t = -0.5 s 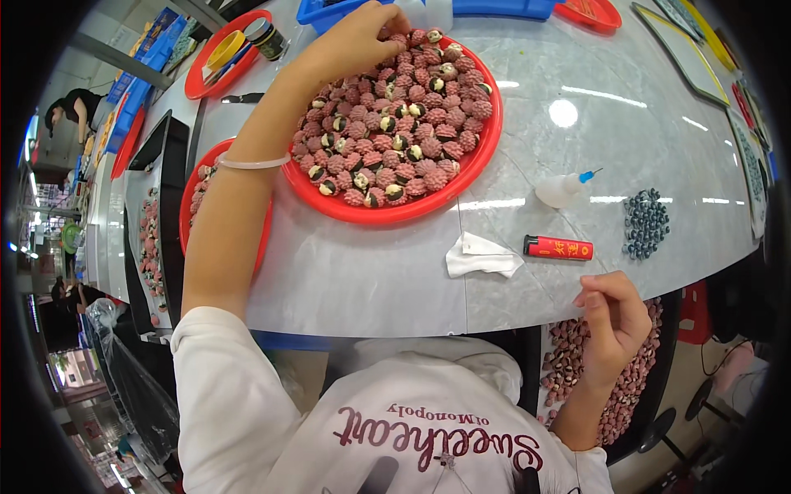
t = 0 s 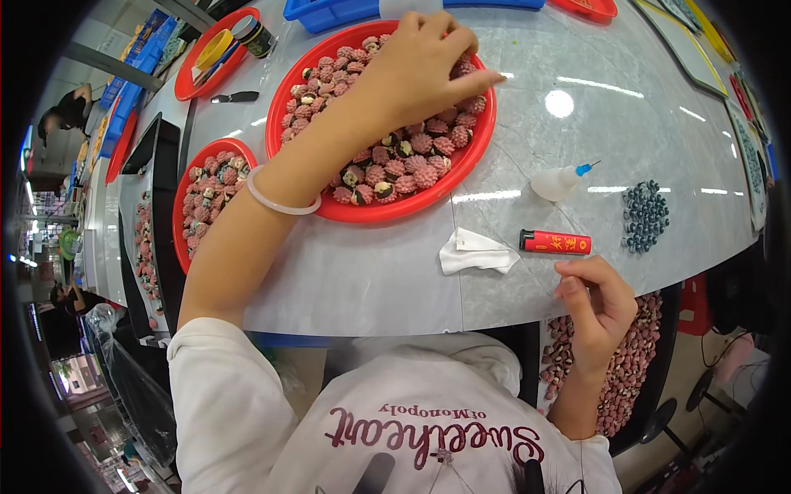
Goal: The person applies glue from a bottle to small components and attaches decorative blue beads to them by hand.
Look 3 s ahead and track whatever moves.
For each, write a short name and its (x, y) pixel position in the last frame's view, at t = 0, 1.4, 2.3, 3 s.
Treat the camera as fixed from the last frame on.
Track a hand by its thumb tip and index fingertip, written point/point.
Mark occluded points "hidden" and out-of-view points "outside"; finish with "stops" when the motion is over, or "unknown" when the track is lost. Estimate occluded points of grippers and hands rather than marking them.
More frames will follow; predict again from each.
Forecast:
left hand: (491, 73)/(474, 49) (477, 98)/(470, 67) (373, 180)/(365, 151) (377, 155)/(390, 130)

